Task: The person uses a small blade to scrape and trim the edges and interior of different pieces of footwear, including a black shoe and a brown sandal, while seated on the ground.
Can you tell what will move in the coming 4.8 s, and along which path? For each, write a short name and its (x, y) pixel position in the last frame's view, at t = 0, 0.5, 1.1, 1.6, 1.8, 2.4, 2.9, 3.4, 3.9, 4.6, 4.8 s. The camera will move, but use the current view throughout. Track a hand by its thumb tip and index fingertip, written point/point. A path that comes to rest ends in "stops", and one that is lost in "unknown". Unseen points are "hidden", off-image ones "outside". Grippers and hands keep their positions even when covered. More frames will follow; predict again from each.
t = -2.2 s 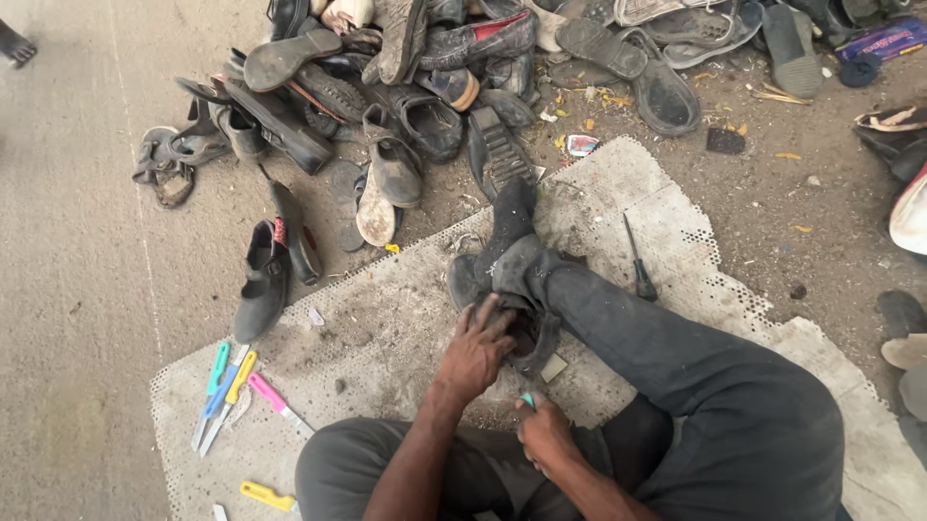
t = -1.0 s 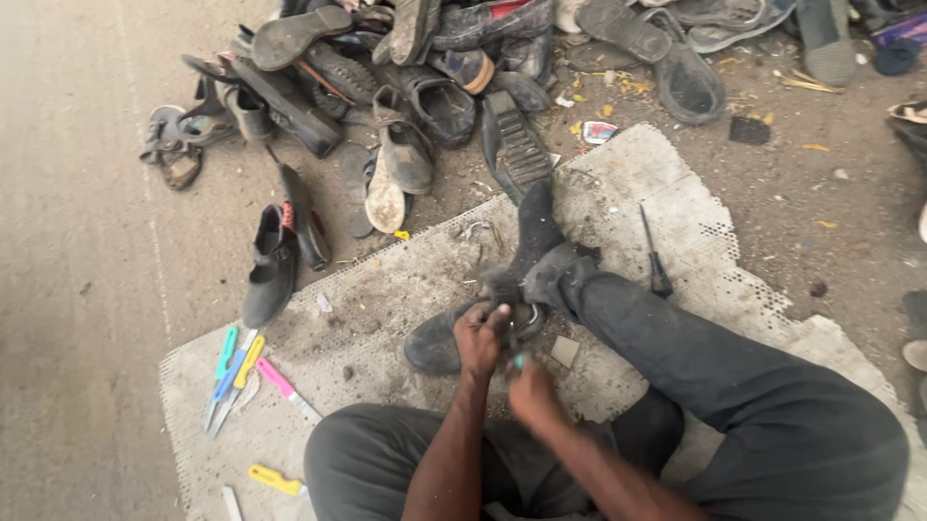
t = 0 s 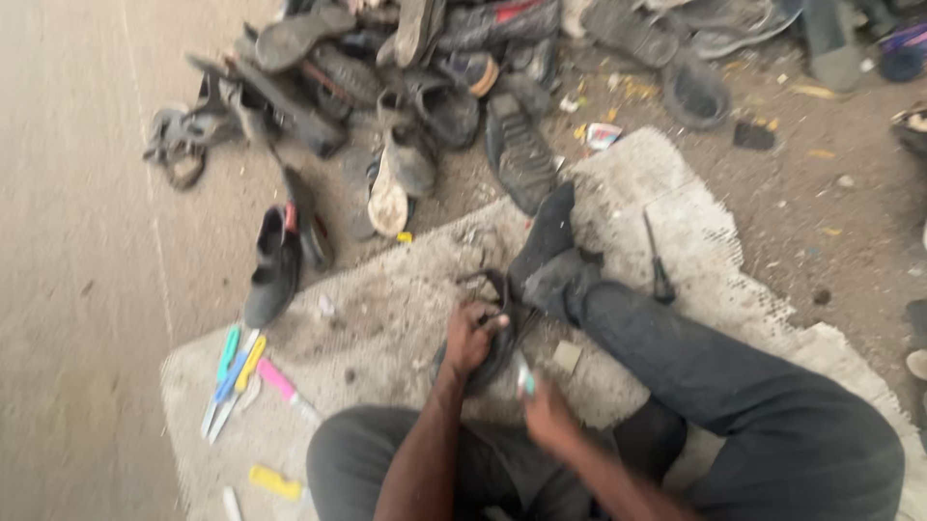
teal-handled knife: (524, 376) (494, 434) (540, 381) (493, 334) (540, 314) (574, 365) (610, 421) (529, 372) (515, 421) (517, 388) (511, 405)
black shoe with stitched sole: (484, 342) (484, 329) (482, 326) (470, 326) (470, 330) (509, 327) (491, 315) (499, 329) (501, 324) (499, 322) (499, 331)
left hand: (505, 322)/(498, 315) (488, 310)/(490, 313) (476, 327)/(466, 333) (469, 333)/(470, 340) (467, 330)/(471, 341) (522, 381)/(474, 319) (504, 322)/(471, 312) (499, 314)/(489, 312) (462, 313)/(481, 327) (428, 322)/(401, 328) (474, 301)/(459, 267)
right hand: (519, 390)/(527, 383) (497, 454)/(498, 462) (534, 403)/(546, 397) (488, 357)/(502, 344) (526, 343)/(540, 340) (857, 293)/(855, 296) (623, 447)/(605, 439) (531, 378)/(534, 376) (512, 435)/(510, 439) (516, 405)/(518, 403) (517, 412)/(522, 408)

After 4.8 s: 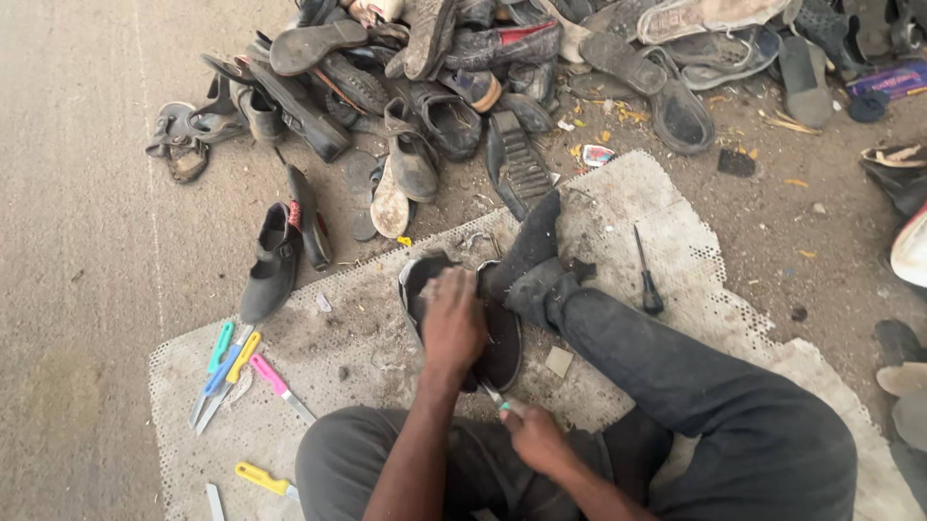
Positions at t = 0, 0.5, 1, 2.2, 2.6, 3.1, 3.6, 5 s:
teal-handled knife: (500, 402) hidden hidden (537, 430) (556, 366) (556, 375) (535, 369) (536, 352)
black fabric shoe upper: (430, 307) (435, 333) (438, 341) (424, 384) (403, 355) (420, 341) (468, 354) hidden
left hand: (468, 301)/(455, 268) (460, 302)/(454, 302) (459, 306)/(455, 308) (414, 343)/(410, 347) (375, 326)/(365, 331) (423, 335)/(414, 323) (501, 362)/(514, 346) (485, 354)/(482, 362)
right hand: (505, 408)/(510, 406) (489, 308)/(477, 286) (490, 322)/(478, 303) (545, 426)/(549, 425) (564, 380)/(565, 365) (560, 387)/(556, 373) (551, 390)/(541, 368) (520, 358)/(528, 357)

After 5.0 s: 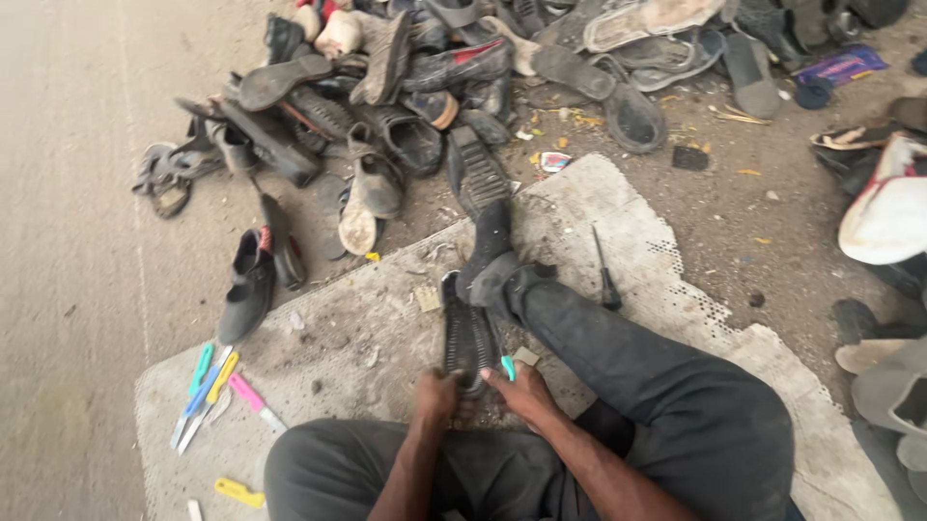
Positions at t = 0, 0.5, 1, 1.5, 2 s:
teal-handled knife: (507, 365) (555, 362) (483, 168) (439, 233) (496, 331)
black shoe with stitched sole: (469, 336) (499, 409) hidden hidden hidden
dusty brown sandal: (375, 174) (375, 174) (375, 174) (386, 196) (393, 324)
left hand: (459, 370)/(457, 378) (367, 336)/(375, 342) (396, 304)/(392, 305) (384, 299)/(386, 303) (380, 332)/(369, 326)
right hand: (491, 371)/(500, 370) (546, 391)/(551, 388) (469, 182)/(475, 180) (416, 230)/(427, 239) (481, 330)/(490, 324)

